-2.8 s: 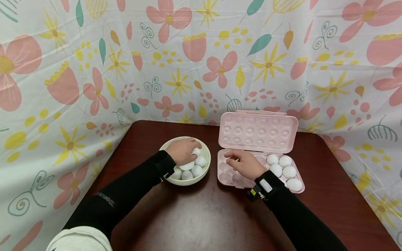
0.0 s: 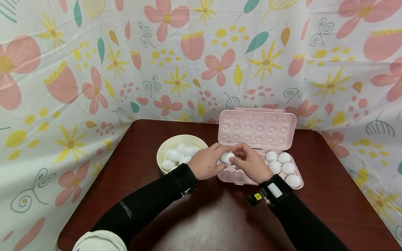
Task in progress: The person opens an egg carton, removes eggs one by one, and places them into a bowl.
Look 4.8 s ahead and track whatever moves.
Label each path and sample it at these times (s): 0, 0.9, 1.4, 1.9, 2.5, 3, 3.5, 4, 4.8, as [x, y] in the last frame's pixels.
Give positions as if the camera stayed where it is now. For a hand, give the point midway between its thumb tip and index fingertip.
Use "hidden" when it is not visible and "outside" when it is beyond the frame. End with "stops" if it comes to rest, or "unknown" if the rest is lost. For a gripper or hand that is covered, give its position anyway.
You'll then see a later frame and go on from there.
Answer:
white egg: [227, 158] [184, 151] [176, 160] [176, 159] [173, 162] [170, 165] stops
white egg: [274, 167] [274, 167] [274, 167] [274, 167] [273, 166] [272, 166] [273, 166] [247, 158] [214, 154]
left hand: [235, 157] [193, 152] [184, 160] [186, 161] [214, 158] [233, 166] [235, 167] [234, 161] [223, 153]
right hand: [236, 155] [231, 157] [233, 158] [236, 158] [263, 155] [277, 162] [279, 165] [253, 156] [222, 151]

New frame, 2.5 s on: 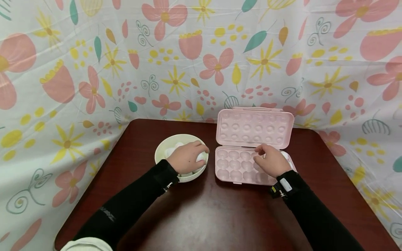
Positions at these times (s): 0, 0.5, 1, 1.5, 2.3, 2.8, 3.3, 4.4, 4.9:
white egg: [271, 165] [271, 165] [271, 165] [246, 158] [212, 153] [186, 138] [173, 141] [176, 144] [172, 144]
left hand: [213, 158] [232, 165] [234, 166] [233, 160] [222, 152] [194, 138] [181, 141] [186, 144] [214, 150]
right hand: [262, 154] [275, 161] [277, 164] [251, 156] [221, 150] [224, 150] [229, 154] [237, 153] [265, 150]

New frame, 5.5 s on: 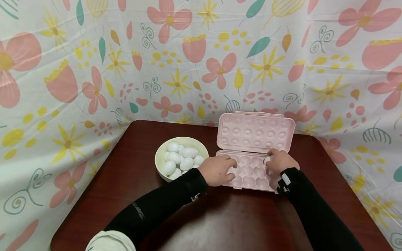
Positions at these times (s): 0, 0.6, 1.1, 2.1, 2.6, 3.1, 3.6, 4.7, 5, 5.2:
white egg: [268, 160] [269, 159] [254, 154] [219, 154] [195, 142] [189, 142] [188, 143] stops
left hand: [241, 172] [241, 170] [241, 164] [226, 153] [203, 142] [196, 142] [195, 143] [232, 160] [235, 164] [236, 164]
right hand: [275, 159] [277, 158] [262, 154] [228, 153] [224, 154] [228, 157] [231, 158] [282, 153] [285, 158] [287, 160]

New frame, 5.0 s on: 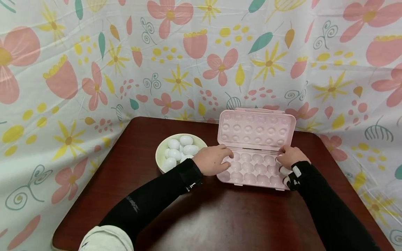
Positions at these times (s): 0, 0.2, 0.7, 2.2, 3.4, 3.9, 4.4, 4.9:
white egg: [280, 158] [280, 159] [281, 157] [208, 149] [203, 156] stops
left hand: [237, 161] [237, 162] [235, 161] [214, 149] [210, 155] [240, 160] [244, 165] [240, 163]
right hand: [287, 156] [288, 158] [289, 155] [229, 150] [236, 152] [269, 160] [295, 167] [293, 166]

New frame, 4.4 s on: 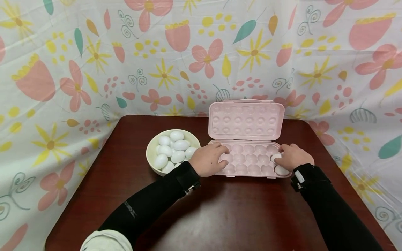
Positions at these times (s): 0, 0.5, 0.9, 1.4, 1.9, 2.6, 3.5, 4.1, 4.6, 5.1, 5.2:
white egg: [277, 158] [275, 155] [259, 149] [226, 150] [212, 151] [182, 160] [183, 161] stops
white egg: [281, 170] [281, 170] [281, 170] [281, 170] [281, 170] [281, 170] [281, 170] [280, 169] [279, 168] [280, 158] [280, 154]
left hand: [233, 158] [229, 156] [227, 154] [229, 150] [221, 149] [189, 158] [204, 157] [232, 167] [231, 167] [229, 165] [229, 165]
right hand: [285, 156] [282, 156] [266, 150] [232, 150] [218, 150] [224, 152] [230, 153] [265, 155] [284, 167] [285, 157] [285, 153]

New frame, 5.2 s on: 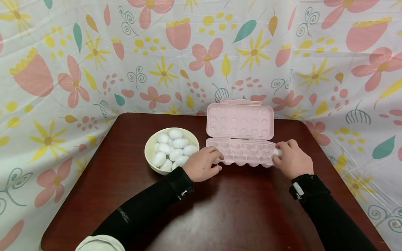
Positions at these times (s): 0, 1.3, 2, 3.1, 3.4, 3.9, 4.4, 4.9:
white egg: [278, 153] [202, 148] [171, 147] [170, 163] stops
left hand: [227, 163] [209, 147] [180, 146] [178, 161] [185, 156] [224, 164] [228, 175] [228, 178]
right hand: [282, 152] [209, 146] [208, 144] [228, 145] [241, 142] [256, 155] [253, 173] [252, 175]

